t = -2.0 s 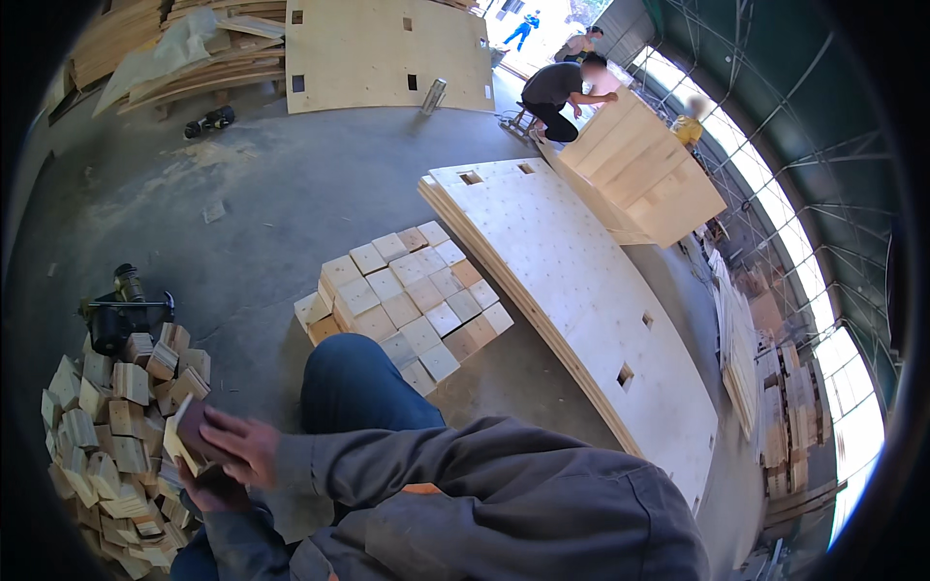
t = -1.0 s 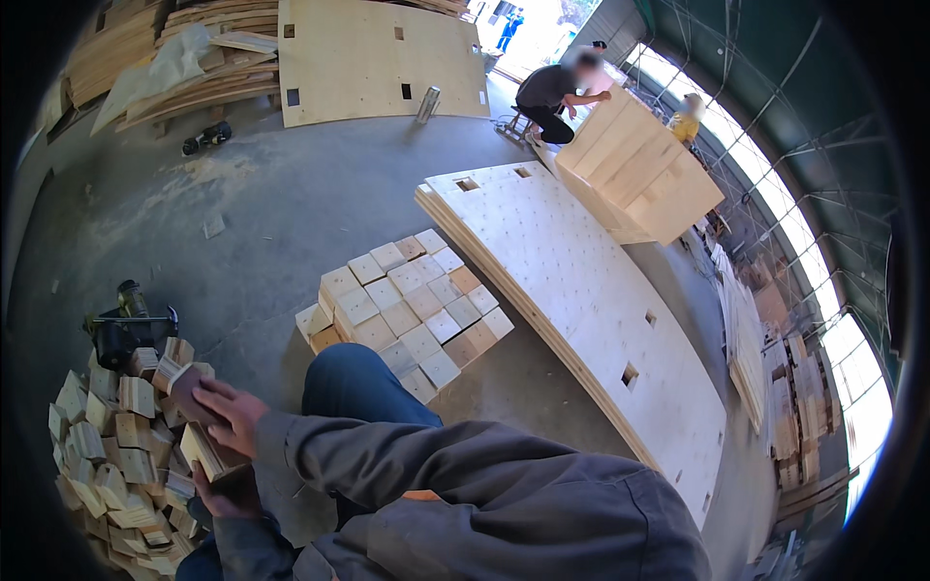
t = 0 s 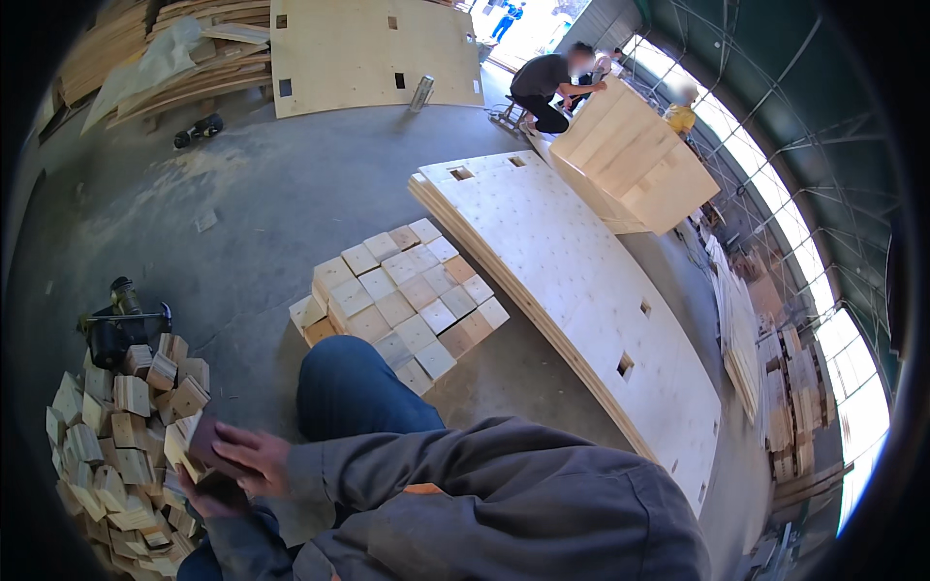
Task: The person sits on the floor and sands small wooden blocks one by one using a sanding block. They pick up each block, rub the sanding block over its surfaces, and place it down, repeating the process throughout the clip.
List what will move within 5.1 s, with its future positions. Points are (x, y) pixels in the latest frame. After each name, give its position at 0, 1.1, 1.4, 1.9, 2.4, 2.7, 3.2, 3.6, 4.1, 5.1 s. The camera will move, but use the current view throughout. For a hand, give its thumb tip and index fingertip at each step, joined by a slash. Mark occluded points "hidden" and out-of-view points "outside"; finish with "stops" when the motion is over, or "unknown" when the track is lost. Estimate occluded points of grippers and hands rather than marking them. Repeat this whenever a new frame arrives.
layered plywood block: (189, 449) (220, 444) (189, 451) (193, 452) (208, 446) (190, 453) (222, 449) (212, 448) (203, 453) (188, 452)
reddish-brown sanding block: (219, 446) (204, 380) (215, 463) (200, 436) (196, 375) (226, 472) (233, 368) (231, 396) (229, 425) (220, 442)
left hand: (179, 465)/(197, 440) (195, 457)/(216, 431) (178, 465)/(201, 435) (180, 466)/(194, 434) (185, 462)/(197, 431) (176, 471)/(187, 441) (194, 462)/(210, 430) (194, 466)/(207, 447) (175, 471)/(187, 454) (174, 467)/(192, 447)
right hand: (247, 476)/(216, 438) (216, 415)/(199, 372) (254, 486)/(221, 454) (230, 462)/(202, 429) (210, 404)/(196, 368) (259, 494)/(226, 467) (236, 378)/(231, 352) (254, 415)/(236, 395) (241, 437)/(223, 411) (246, 478)/(220, 438)

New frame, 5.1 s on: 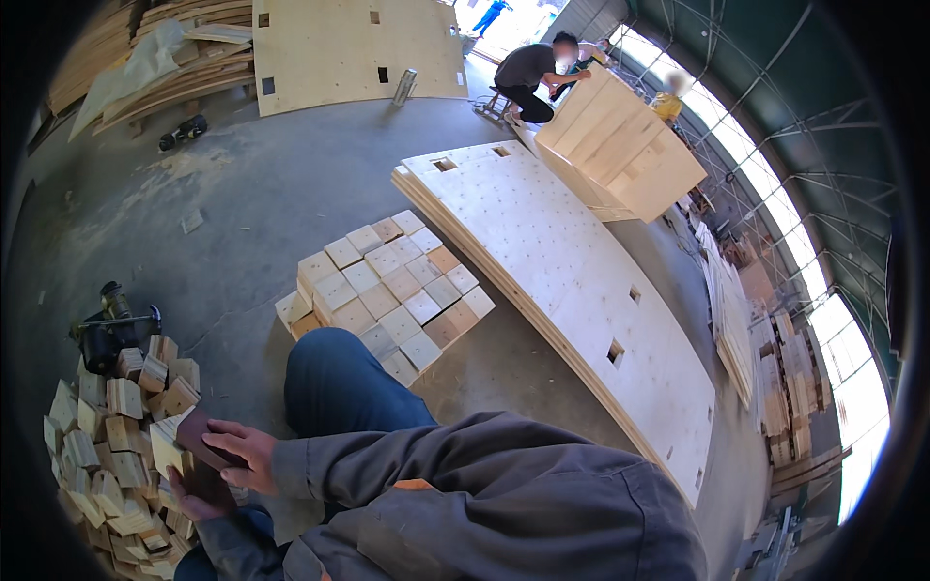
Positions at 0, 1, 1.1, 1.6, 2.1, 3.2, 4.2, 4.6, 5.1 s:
layered plywood block: (179, 450) (193, 448) (191, 452) (183, 455) (181, 456) (194, 452) (188, 457) (188, 453) (203, 453)
reddish-brown sanding block: (208, 439) (186, 411) (183, 412) (180, 426) (210, 458) (187, 417) (190, 436) (197, 434) (184, 388)
right hand: (235, 474)/(207, 435) (204, 435)/(191, 401) (199, 434)/(187, 400) (204, 443)/(183, 410) (240, 479)/(212, 448) (213, 444)/(192, 411) (224, 465)/(192, 432) (231, 465)/(203, 431) (206, 427)/(189, 390)

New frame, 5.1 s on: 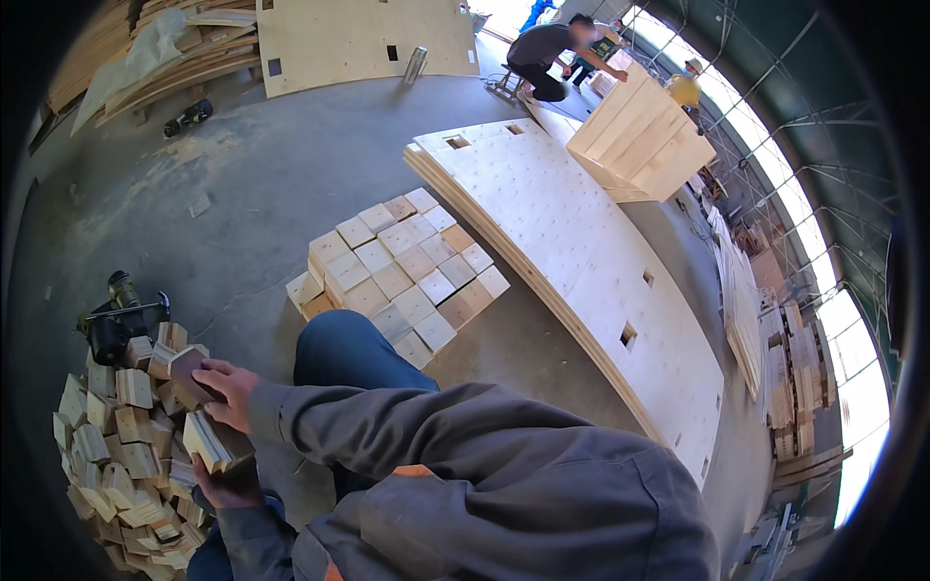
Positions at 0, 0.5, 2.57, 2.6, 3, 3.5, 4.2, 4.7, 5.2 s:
layered plywood block: (217, 442) (198, 436) (220, 438) (221, 439) (196, 449) (197, 444) (199, 447) (209, 449) (218, 446)
reddish-brown sanding block: (196, 376) (200, 411) (211, 375) (212, 371) (229, 454) (220, 438) (225, 459) (192, 401) (196, 389)
left hand: (191, 456)/(207, 429) (182, 461)/(201, 436) (196, 456)/(212, 431) (197, 455)/(214, 430) (182, 467)/(191, 444) (184, 461)/(194, 435) (189, 463)/(196, 437) (190, 463)/(199, 434) (199, 462)/(211, 433)
right hand: (219, 416)/(200, 378) (228, 443)/(201, 409) (228, 409)/(216, 373) (227, 405)/(217, 370) (256, 474)/(226, 445) (250, 458)/(223, 428) (257, 478)/(225, 449) (215, 426)/(194, 393) (218, 410)/(200, 379)

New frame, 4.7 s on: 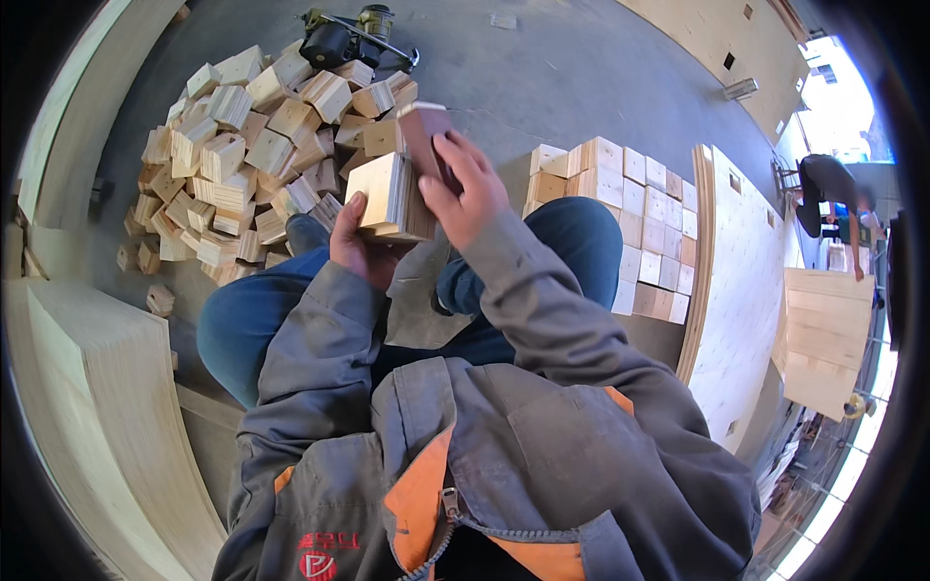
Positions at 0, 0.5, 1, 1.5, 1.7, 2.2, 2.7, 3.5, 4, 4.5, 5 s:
layered plywood block: (388, 199) (400, 205) (406, 210) (396, 204) (396, 202) (389, 199) (379, 198) (384, 202) (393, 201) (386, 201) (373, 202)
reddish-brown sanding block: (430, 148) (437, 143) (463, 191) (455, 196) (457, 194) (469, 193) (451, 209) (456, 206) (466, 197) (450, 220) (438, 203)
left hand: (357, 194)/(387, 179) (369, 201)/(401, 188) (369, 196)/(397, 185) (358, 192)/(390, 191) (364, 197)/(386, 188) (352, 199)/(378, 183) (329, 191)/(372, 180) (341, 192)/(381, 184) (358, 197)/(385, 183) (367, 200)/(379, 182) (353, 207)/(369, 190)
right hand: (429, 189)/(441, 145) (441, 178)/(450, 139) (487, 194)/(470, 173) (468, 207)/(459, 177) (474, 204)/(465, 176) (483, 208)/(480, 178) (459, 249)/(465, 202) (464, 244)/(472, 200) (472, 220)/(481, 187) (456, 249)/(465, 207) (447, 254)/(452, 211)

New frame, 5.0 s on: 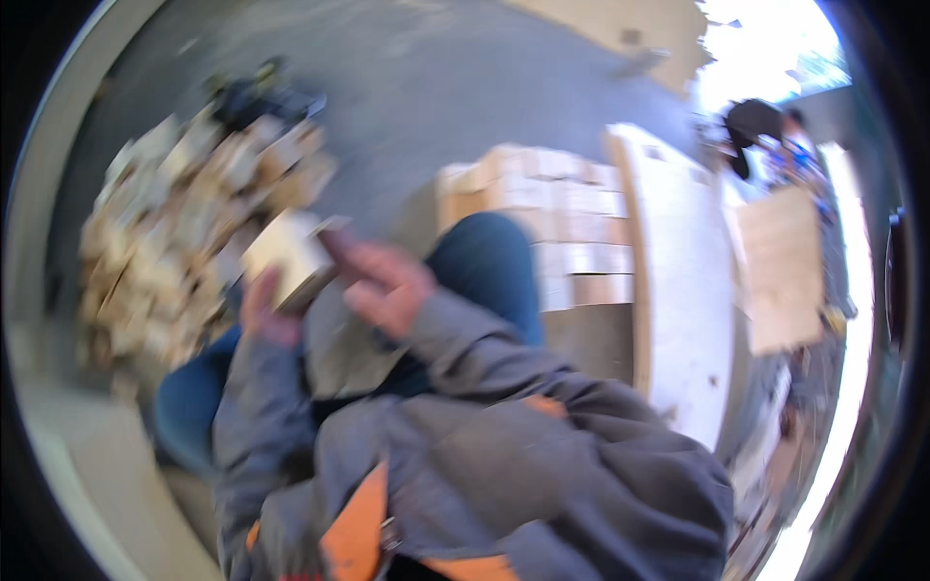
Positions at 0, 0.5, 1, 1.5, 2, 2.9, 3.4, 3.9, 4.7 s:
left hand: (271, 267)/(286, 248) (251, 261)/(277, 247) (240, 263)/(264, 249) (278, 282)/(277, 265) (292, 286)/(283, 264) (253, 271)/(266, 257) (243, 266)/(264, 256) (237, 260)/(261, 248) (261, 253)/(286, 245)

